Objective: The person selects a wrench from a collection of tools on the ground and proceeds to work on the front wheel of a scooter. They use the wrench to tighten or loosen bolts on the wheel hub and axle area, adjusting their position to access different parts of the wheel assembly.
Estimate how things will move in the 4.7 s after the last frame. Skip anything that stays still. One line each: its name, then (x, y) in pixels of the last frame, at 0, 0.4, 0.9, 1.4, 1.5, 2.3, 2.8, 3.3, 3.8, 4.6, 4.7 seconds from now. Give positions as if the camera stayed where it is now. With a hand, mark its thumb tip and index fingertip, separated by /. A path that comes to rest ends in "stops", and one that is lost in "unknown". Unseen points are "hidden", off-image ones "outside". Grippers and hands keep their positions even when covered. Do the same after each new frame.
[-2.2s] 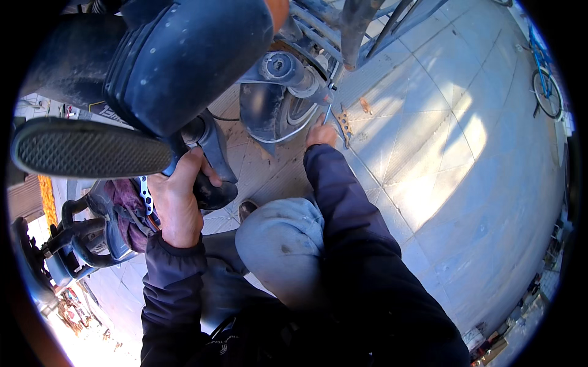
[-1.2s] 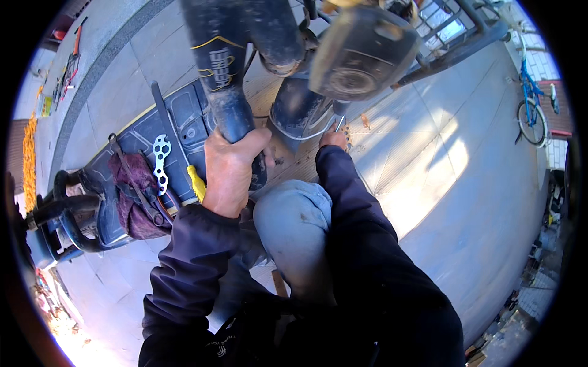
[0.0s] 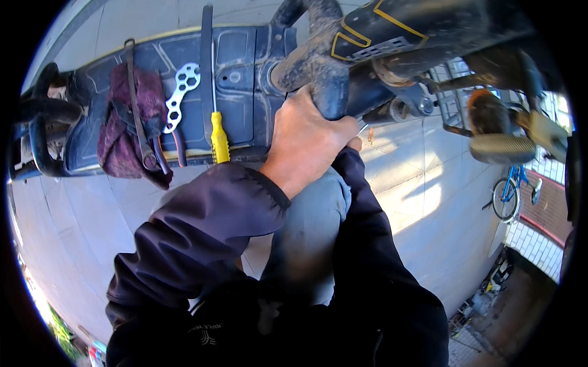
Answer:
silver offset ring wrench: (363, 128) (375, 129) (368, 128) (352, 133) (363, 127) stops
left hand: (352, 124)/(338, 116) (360, 127)/(343, 114) (346, 126)/(327, 115) (338, 115)/(335, 117) (340, 115)/(344, 128) (351, 100)/(341, 112) (354, 104)/(344, 112) (357, 109)/(344, 118) (358, 110)/(342, 120) (360, 117)/(343, 120) (359, 119)/(342, 121)
right hand: (353, 128)/(346, 139) (356, 132)/(353, 140) (349, 130)/(344, 141) (325, 148)/(328, 158) (333, 168)/(333, 175) (440, 223)/(430, 211) (420, 115)/(431, 107) (398, 91)/(423, 75) stops

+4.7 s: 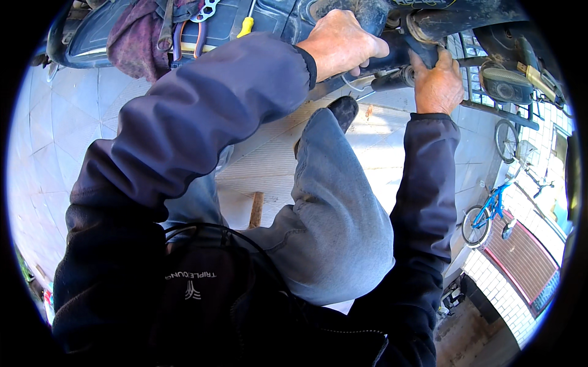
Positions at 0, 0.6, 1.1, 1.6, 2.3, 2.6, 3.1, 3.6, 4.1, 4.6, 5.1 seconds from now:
silver offset ring wrench: (363, 96) (363, 96) (363, 96) (363, 96) (363, 96) (363, 96) (363, 96) (367, 93) (382, 106) (391, 114) (394, 115)
left hand: (383, 55)/(364, 58) (381, 55)/(365, 61) (380, 55)/(368, 65) (375, 51)/(362, 60) (375, 50)/(365, 59) (378, 50)/(368, 58) (369, 36)/(359, 36) (361, 27)/(348, 24) (360, 25)/(346, 24) stops
right hand: (413, 55)/(438, 49) (415, 57)/(440, 51) (415, 58)/(440, 52) (413, 57)/(437, 50) (412, 54)/(435, 48) (420, 59)/(442, 52) (370, 126)/(374, 124) (355, 93)/(360, 95) (368, 106)/(368, 108) (372, 113)/(363, 117) (373, 113)/(364, 117)

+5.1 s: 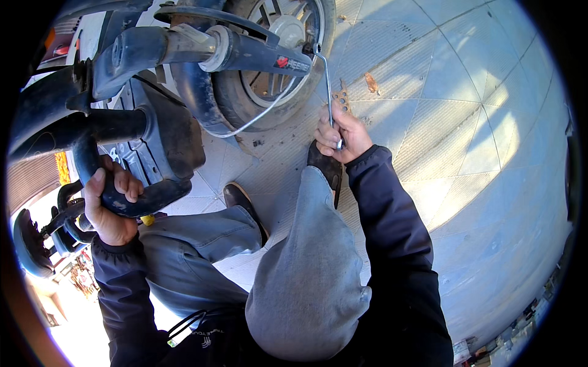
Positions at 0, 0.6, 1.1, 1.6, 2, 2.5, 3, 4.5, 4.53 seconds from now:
silver offset ring wrench: (329, 96) (329, 101) (321, 97) (316, 94) (313, 92) (311, 91) (298, 106) stops
left hand: (97, 174)/(111, 162) (97, 173)/(110, 162) (98, 173)/(111, 162) (97, 174)/(111, 161) (96, 172)/(110, 160) (99, 172)/(112, 161) (112, 147)/(125, 146) (123, 142)/(146, 145) (124, 142)/(146, 144)
right hand: (339, 102)/(327, 120) (336, 106)/(324, 130) (333, 99)/(320, 126) (323, 97)/(312, 125) (316, 96)/(306, 132) (315, 98)/(305, 127) (376, 173)/(371, 175) (191, 335)/(182, 334) (191, 334)/(183, 332)

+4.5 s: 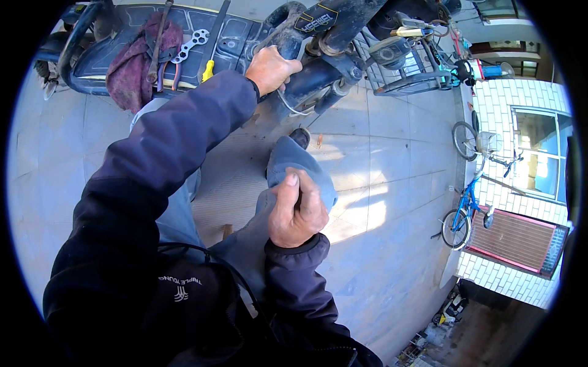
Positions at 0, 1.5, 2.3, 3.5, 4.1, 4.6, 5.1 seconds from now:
silver offset ring wrench: (311, 122) (303, 122) (310, 135) (299, 128) (297, 122) (296, 122) (304, 122)
left hand: (296, 66)/(291, 77) (287, 58)/(278, 60) (283, 55)/(274, 57) (285, 57)/(274, 57) (283, 55)/(274, 58) (286, 57)/(276, 60) (287, 58)/(276, 62)
right hand: (286, 178)/(290, 171) (301, 126)/(305, 124) (318, 133)/(306, 133) (302, 124)/(296, 133) (295, 125)/(296, 128) (293, 121)/(294, 127) (304, 121)/(307, 122)

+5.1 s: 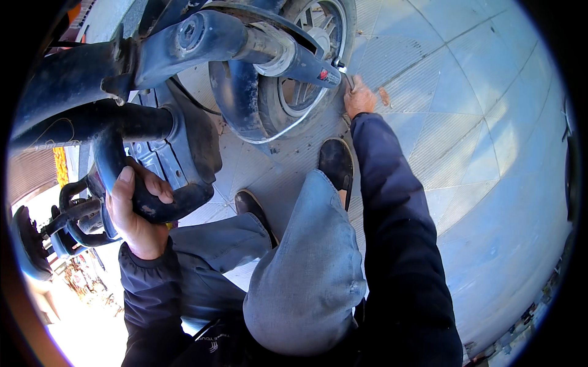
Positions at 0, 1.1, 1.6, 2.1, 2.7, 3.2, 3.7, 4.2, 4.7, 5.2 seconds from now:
silver offset ring wrench: (350, 83) (356, 102) (345, 106) (345, 104) (342, 102) (337, 103) (336, 99) (344, 91) (362, 58) (362, 38)
right hand: (346, 85)/(351, 83) (362, 110)/(345, 116) (343, 119)/(332, 118) (345, 118)/(340, 114) (335, 122)/(340, 126) (330, 131)/(346, 105) (327, 125)/(344, 102) (340, 109)/(348, 92) (372, 58)/(374, 56) (382, 15)/(384, 19)

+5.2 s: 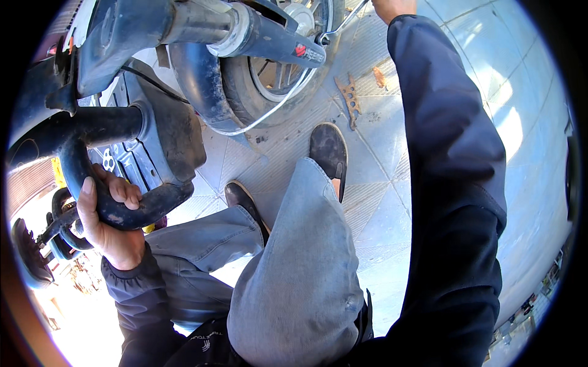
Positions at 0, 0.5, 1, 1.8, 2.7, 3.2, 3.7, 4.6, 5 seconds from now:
silver offset ring wrench: (352, 16) (346, 5) (362, 19) (347, 10) (394, 102) (342, 92) (324, 86) (317, 86) (322, 81)
right hand: outside outside (369, 2)/(376, 4) outside (385, 117)/(387, 123) (347, 114)/(333, 130) (324, 107)/(312, 111) (307, 110)/(313, 111) (309, 93)/(315, 102)

